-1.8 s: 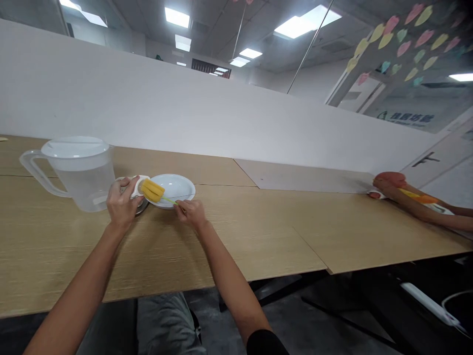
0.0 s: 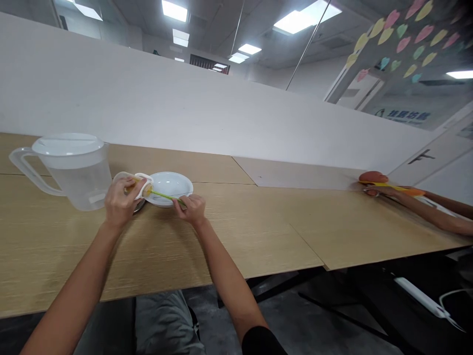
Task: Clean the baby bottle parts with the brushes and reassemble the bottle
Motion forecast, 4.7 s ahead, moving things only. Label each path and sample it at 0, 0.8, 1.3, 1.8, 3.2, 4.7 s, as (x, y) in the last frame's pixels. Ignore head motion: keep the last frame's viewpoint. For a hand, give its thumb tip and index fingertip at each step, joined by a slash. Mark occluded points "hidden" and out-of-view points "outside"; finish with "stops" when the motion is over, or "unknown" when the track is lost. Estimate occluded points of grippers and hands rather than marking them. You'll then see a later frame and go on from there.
clear baby bottle with white handles: (133, 186) (132, 185) (123, 181) (134, 184) (172, 212) (171, 214)
yellow sponge brush with green handle: (154, 192) (160, 192) (201, 171) (192, 187) (192, 189) (185, 188)
left hand: (147, 192)/(144, 181) (145, 190)/(147, 178) (136, 189)/(142, 178) (144, 187)/(130, 172) (175, 215)/(174, 195) (136, 195)/(128, 199)
right hand: (174, 199)/(181, 205) (183, 196)/(190, 204) (214, 186)/(212, 195) (201, 196)/(202, 200) (197, 198)/(199, 201) (200, 189)/(196, 194)

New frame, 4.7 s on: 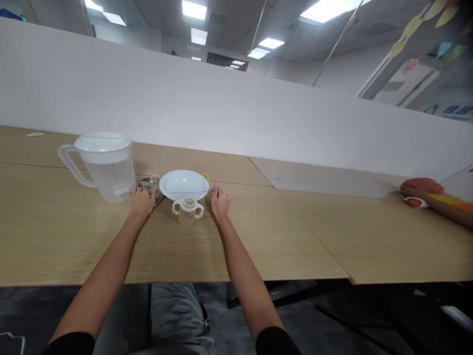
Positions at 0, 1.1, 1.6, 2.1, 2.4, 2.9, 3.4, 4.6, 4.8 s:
thin wire straw brush: (186, 192) (189, 189) (189, 189) (200, 180) (199, 178) (200, 176) (199, 183) stops
clear silicone nipple with straw: hidden hidden hidden (158, 176) (159, 175) (164, 184) (167, 185) (169, 187) (171, 187)
left hand: (156, 190)/(148, 193) (156, 188)/(148, 194) (148, 189)/(147, 189) (152, 180)/(152, 177) (154, 179)/(154, 176) (168, 185)/(168, 180) (168, 187)/(169, 183) (170, 187)/(173, 186) (171, 188)/(174, 185)
right hand: (216, 187)/(212, 192) (205, 189)/(206, 194) (204, 188)/(207, 194) (216, 181)/(216, 192) (216, 180)/(217, 190) (220, 179)/(220, 188) (222, 177)/(220, 188) stops

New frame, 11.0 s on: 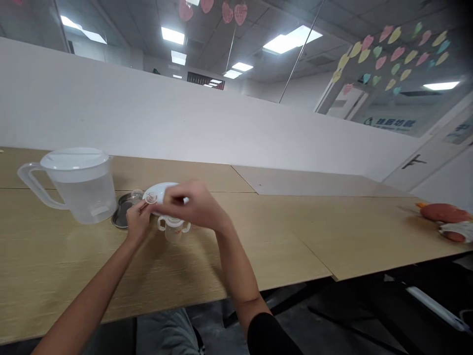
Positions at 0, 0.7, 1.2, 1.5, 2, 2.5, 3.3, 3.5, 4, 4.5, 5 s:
thin wire straw brush: (157, 202) (159, 197) (161, 194) (162, 192) (176, 189) (168, 200) (166, 202) stops
clear silicone nipple with straw: (150, 198) (150, 199) (153, 199) (155, 200) (156, 202) (155, 204) (160, 196) (171, 195) (176, 203) (171, 203) (175, 168)
left hand: (156, 203)/(156, 198) (157, 204)/(159, 203) (157, 203)/(159, 205) (157, 204)/(159, 205) (155, 205)/(157, 204) (157, 204)/(158, 203) (150, 204)/(157, 200) (159, 211)/(165, 205) (178, 226)/(174, 209) (177, 223)/(175, 208) (177, 224)/(174, 213)
right hand: (151, 214)/(169, 216) (151, 188)/(150, 195) (154, 180)/(152, 189) (157, 174)/(153, 182) (188, 173)/(187, 174) (182, 194)/(182, 195) (166, 195)/(165, 194) (172, 195)/(169, 195) (178, 204)/(176, 203) (171, 205)/(168, 204) (173, 169)/(173, 169)

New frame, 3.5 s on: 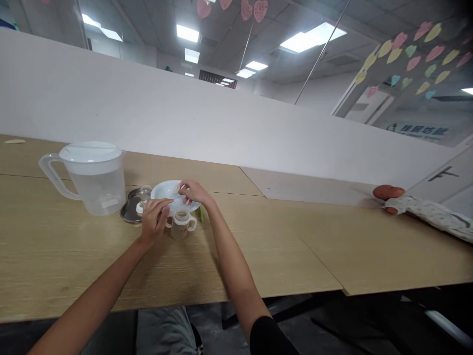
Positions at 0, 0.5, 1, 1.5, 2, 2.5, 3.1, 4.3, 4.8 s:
clear silicone nipple with straw: (180, 192) (183, 201) (179, 200) (186, 166) (178, 182) (177, 185) (180, 205) (180, 216) (180, 216)
white screw collar ring: (140, 208) (140, 208) (140, 208) (140, 208) (140, 208) (140, 208) (140, 208) (146, 202) (142, 191)
left hand: (168, 207)/(173, 202) (185, 224)/(182, 207) (184, 221)/(183, 206) (184, 221)/(181, 210) (184, 221)/(181, 209) (185, 221)/(182, 210) (184, 221)/(180, 211) (153, 200)/(155, 194) (140, 195)/(138, 192)
right hand: (180, 193)/(177, 192) (186, 202)/(183, 201) (178, 202)/(175, 201) (184, 167)/(183, 167) (176, 185)/(176, 186) (177, 189)/(177, 190) (184, 208)/(180, 206) (192, 197)/(189, 198) (187, 193)/(188, 191)

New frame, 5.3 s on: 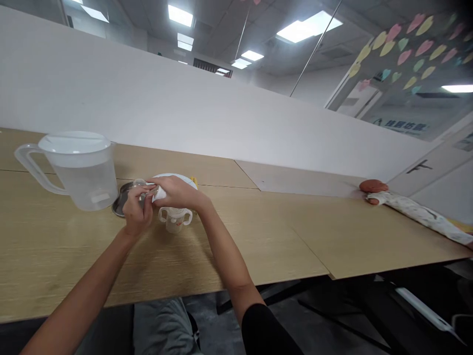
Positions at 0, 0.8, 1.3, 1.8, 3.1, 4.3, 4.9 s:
white screw collar ring: (157, 193) (155, 192) (182, 177) (176, 198) (173, 202) (178, 211) (178, 206)
left hand: (150, 196)/(146, 191) (144, 196)/(139, 192) (178, 214)/(164, 186) (182, 217)/(176, 200) (183, 218)/(172, 192) (169, 211)/(159, 184) (141, 198)/(140, 196)
right hand: (153, 202)/(142, 184) (148, 204)/(140, 189) (171, 178)/(172, 180) (165, 202)/(163, 206) (178, 197)/(172, 194) (166, 210)/(177, 196) (174, 196)/(180, 187)

